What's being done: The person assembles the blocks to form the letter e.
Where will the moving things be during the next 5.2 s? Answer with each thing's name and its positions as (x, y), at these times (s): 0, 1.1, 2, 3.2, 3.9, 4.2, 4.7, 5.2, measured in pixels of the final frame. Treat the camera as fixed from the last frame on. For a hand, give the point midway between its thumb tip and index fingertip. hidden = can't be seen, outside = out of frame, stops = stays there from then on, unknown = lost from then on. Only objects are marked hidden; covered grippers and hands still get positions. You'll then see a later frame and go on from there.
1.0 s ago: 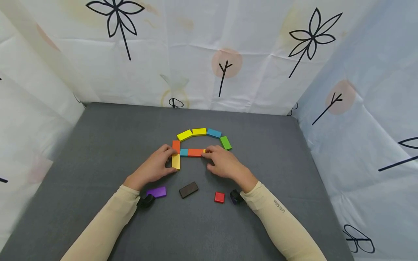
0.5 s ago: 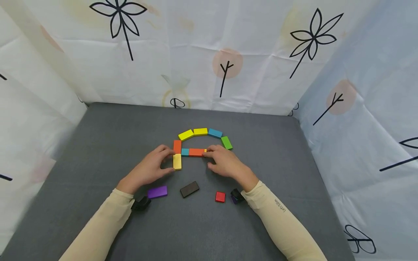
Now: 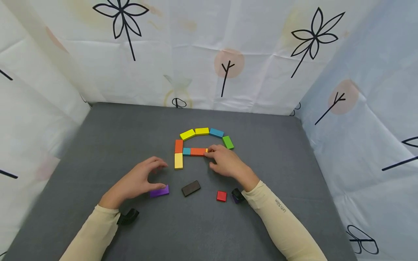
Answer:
long purple block: (159, 191) (159, 190) (166, 184) (175, 180) (177, 179) (181, 179) stops
left hand: (165, 178) (158, 194) (165, 187) (172, 183) (175, 183) (179, 181) stops

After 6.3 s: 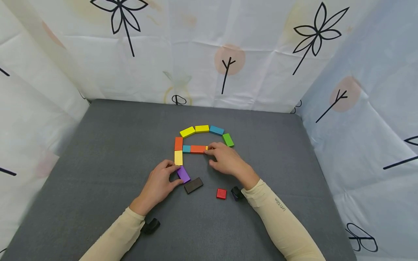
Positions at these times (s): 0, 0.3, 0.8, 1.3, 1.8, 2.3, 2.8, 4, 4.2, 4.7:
left hand: (179, 176) (179, 176) (178, 181) (179, 185) stops
right hand: (205, 157) (205, 157) (207, 160) (194, 186) (192, 188) (192, 188) stops

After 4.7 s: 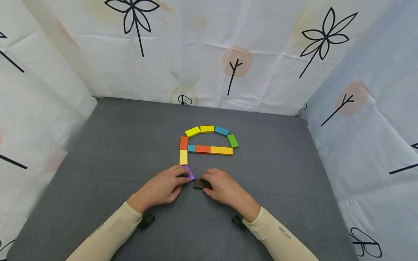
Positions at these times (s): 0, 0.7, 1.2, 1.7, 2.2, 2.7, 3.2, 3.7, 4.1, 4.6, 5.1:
small red block: (226, 194) (226, 194) (226, 194) (225, 193) (224, 188) (219, 185) (217, 186) stops
left hand: (185, 184) (191, 190) (193, 192) stops
right hand: (200, 187) (220, 177) (225, 191) (222, 196) (220, 192) (214, 188) (213, 189) (212, 189) (211, 189) (223, 183) (243, 187)

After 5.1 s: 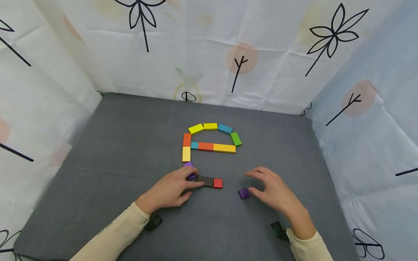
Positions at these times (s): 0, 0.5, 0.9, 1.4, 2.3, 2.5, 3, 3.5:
small purple block: (244, 194) (244, 194) (243, 193) (242, 187) (232, 183) (229, 183) (227, 183) hidden
right hand: (246, 185) (244, 194) (243, 196) (240, 191) (229, 186) (228, 186) (225, 186) unknown

